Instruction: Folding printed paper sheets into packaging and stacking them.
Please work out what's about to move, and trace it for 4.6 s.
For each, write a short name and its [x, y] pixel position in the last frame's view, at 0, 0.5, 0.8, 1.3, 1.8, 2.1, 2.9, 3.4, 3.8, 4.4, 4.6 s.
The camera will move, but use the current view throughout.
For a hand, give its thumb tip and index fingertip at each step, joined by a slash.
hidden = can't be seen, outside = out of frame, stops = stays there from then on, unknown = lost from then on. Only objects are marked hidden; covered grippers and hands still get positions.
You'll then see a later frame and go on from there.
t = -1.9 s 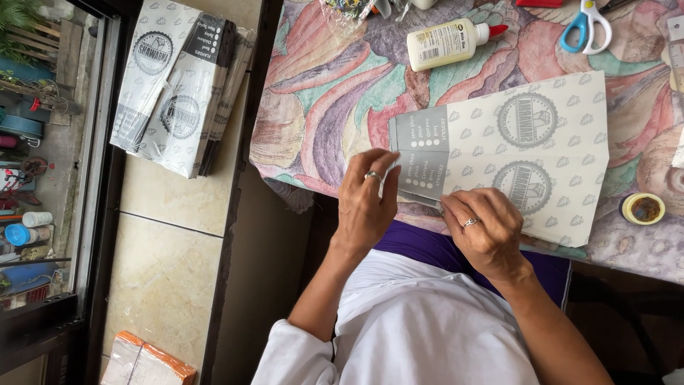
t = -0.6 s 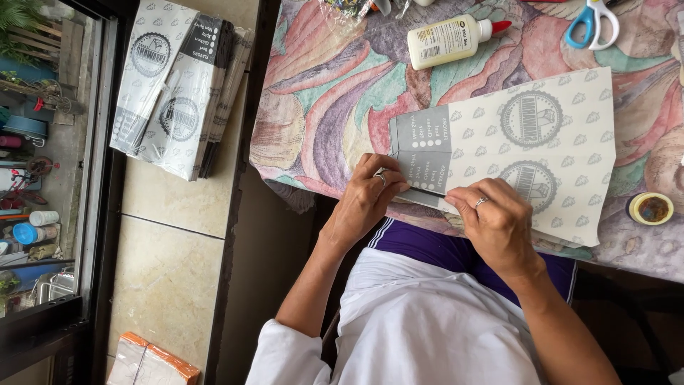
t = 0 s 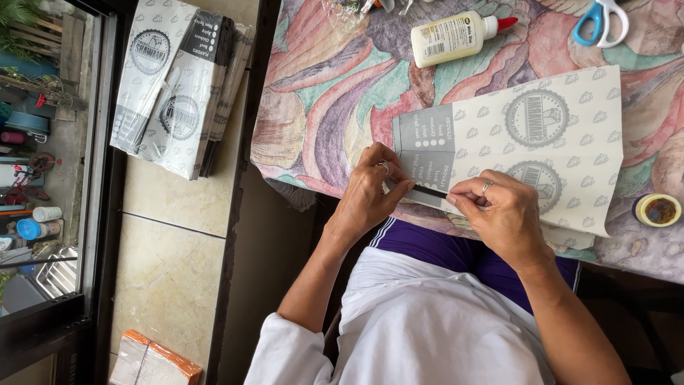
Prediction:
left hand: [411, 184]/[402, 185] [410, 184]/[403, 184] [406, 179]/[401, 174] [416, 208]/[433, 190] [439, 237]/[453, 198] [431, 238]/[462, 202] [419, 226]/[479, 203] [414, 208]/[493, 202] [415, 198]/[497, 207] stops
right hand: [454, 193]/[454, 192] [454, 194]/[453, 193] [454, 195]/[453, 193] [465, 202]/[473, 201] [486, 203]/[493, 205] [487, 204]/[495, 207] [507, 209]/[513, 213] [510, 209]/[526, 216] [539, 217]/[553, 224] [569, 222]/[578, 221] [583, 225]/[592, 223]

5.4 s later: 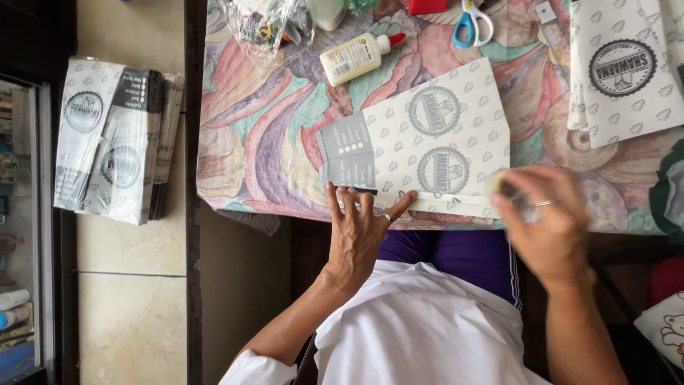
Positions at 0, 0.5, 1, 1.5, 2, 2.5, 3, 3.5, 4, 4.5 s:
small yellow tape roll: [502, 187] [489, 207] [492, 210] [495, 210] [414, 199] [389, 199] [339, 188] [294, 178] [294, 172] [294, 172]
left hand: [368, 216]/[415, 193] [384, 235]/[413, 191] [377, 227]/[412, 193] [384, 230]/[411, 192] [383, 212]/[370, 185] [381, 215]/[372, 186] [397, 208]/[382, 192] [313, 175]/[304, 165] [347, 193]/[344, 196] [337, 191]/[338, 199]
right hand: [490, 196]/[504, 180] [479, 219]/[477, 201] [485, 220]/[481, 204] [490, 219]/[485, 204] [403, 210]/[406, 177] [384, 211]/[381, 173] [407, 209]/[405, 198] [412, 208]/[410, 198] [410, 211]/[409, 195] [413, 202]/[412, 198]

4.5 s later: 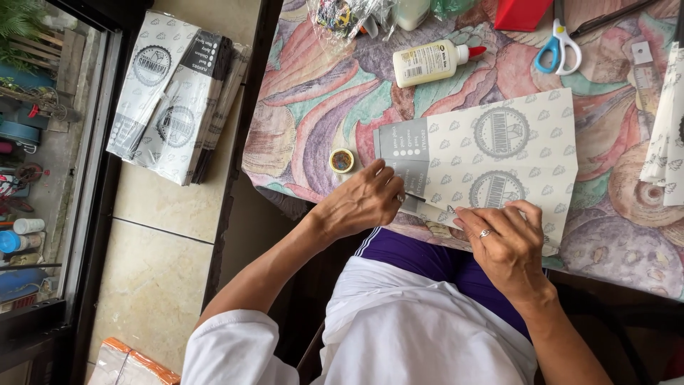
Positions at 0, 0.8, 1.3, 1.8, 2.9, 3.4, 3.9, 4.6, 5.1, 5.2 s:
printed shawarma wrapper sheet: [483, 166] [487, 162] [489, 160] [486, 164] [487, 190] [489, 193] stops
left hand: [382, 190]/[382, 198] [429, 217]/[424, 208] [441, 211]/[434, 188] [444, 214]/[435, 188] [418, 196]/[421, 188] [411, 180]/[413, 182] [415, 177]/[410, 181] [416, 179]/[424, 181] [422, 183]/[423, 184] [424, 182]/[428, 184]
right hand: [460, 216]/[460, 212] [483, 198]/[484, 200] [459, 195]/[458, 200] [489, 95]/[489, 91] [455, 199]/[457, 201] [466, 207]/[468, 207] [524, 227]/[522, 229] [529, 222]/[526, 223] [528, 231]/[528, 235] [530, 232]/[529, 237]

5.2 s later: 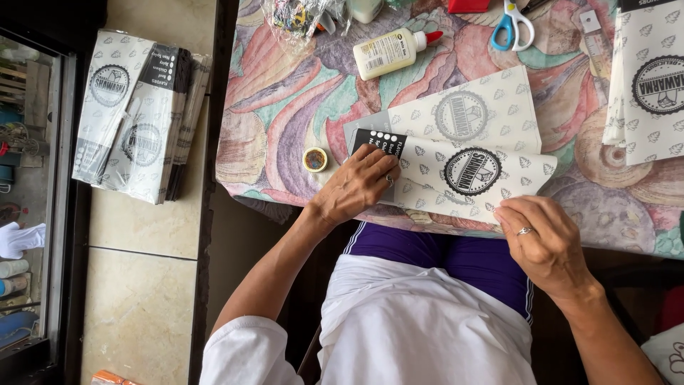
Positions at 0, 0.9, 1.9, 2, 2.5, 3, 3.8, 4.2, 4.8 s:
small yellow tape roll: [315, 159] [315, 159] [358, 134] [363, 131] [498, 148] [347, 136] [351, 133] [515, 156] [571, 189]
printed shawarma wrapper sheet: [455, 175] [443, 174] [457, 162] [457, 164] [445, 165] [452, 171] [452, 168] [444, 167] [451, 166]
left hand: [395, 169]/[399, 170] [425, 227]/[429, 188] [421, 220]/[426, 189] [421, 221]/[423, 190] [431, 221]/[433, 180] [426, 218]/[434, 182] [419, 228]/[436, 184] [421, 208]/[433, 177] [404, 168]/[409, 168]
right hand: [502, 205]/[501, 210] [425, 179]/[432, 174] [382, 149]/[377, 138] [362, 142]/[357, 130] [497, 157]/[493, 142] [359, 142]/[350, 136] [361, 146]/[359, 139] [508, 160]/[513, 149] [572, 186]/[568, 178]

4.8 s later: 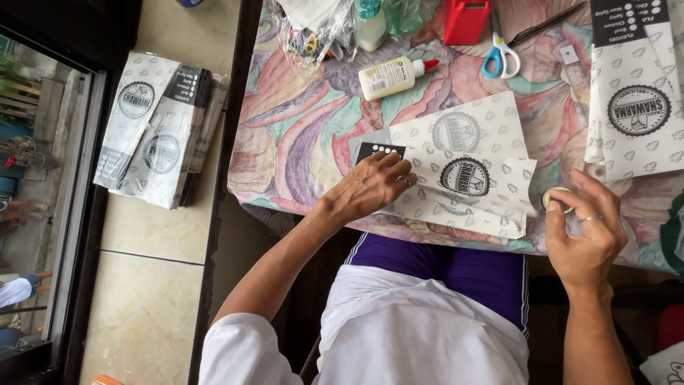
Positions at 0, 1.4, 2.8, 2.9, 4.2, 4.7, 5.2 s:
printed shawarma wrapper sheet: [449, 179] [501, 265] [468, 219] [468, 223] [483, 184] [545, 272] [469, 212]
printed shawarma wrapper sheet: hidden [448, 135] [456, 150] stops
printed shawarma wrapper sheet: hidden hidden hidden hidden [449, 126] [453, 136] [465, 144]
left hand: [406, 180]/[410, 180] [394, 116]/[379, 125] [442, 217]/[439, 215] [443, 221]/[438, 216] [404, 139]/[408, 140] [422, 171]/[417, 166] [442, 197]/[440, 198]
right hand: [559, 198]/[555, 191] [521, 341]/[505, 316] [472, 220]/[482, 208] [463, 227]/[472, 212] [573, 177]/[580, 175] [633, 299]/[627, 274] [481, 203]/[476, 177]

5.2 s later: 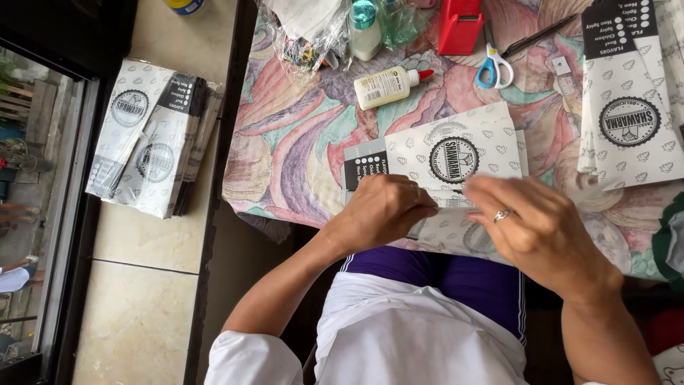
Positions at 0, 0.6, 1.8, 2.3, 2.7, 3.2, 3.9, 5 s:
printed shawarma wrapper sheet: [460, 228] [464, 217] [517, 311] [529, 301] [519, 238] [475, 209] [478, 217] [478, 217]
printed shawarma wrapper sheet: hidden hidden [465, 135] [457, 159] [458, 161] [440, 139] [435, 114] [545, 106]
left hand: [434, 209]/[432, 210] [432, 222]/[422, 214] [384, 122]/[397, 129] [421, 201]/[418, 152] [413, 200]/[420, 146] [391, 176]/[402, 113] [417, 154]/[469, 137] [465, 138]/[480, 127]
right hand: [473, 216]/[467, 191] [452, 218]/[457, 198] outside/[487, 363] [596, 322]/[589, 311] [590, 224]/[586, 235] [430, 238]/[434, 221] [467, 128]/[479, 117] [511, 133]/[527, 140]

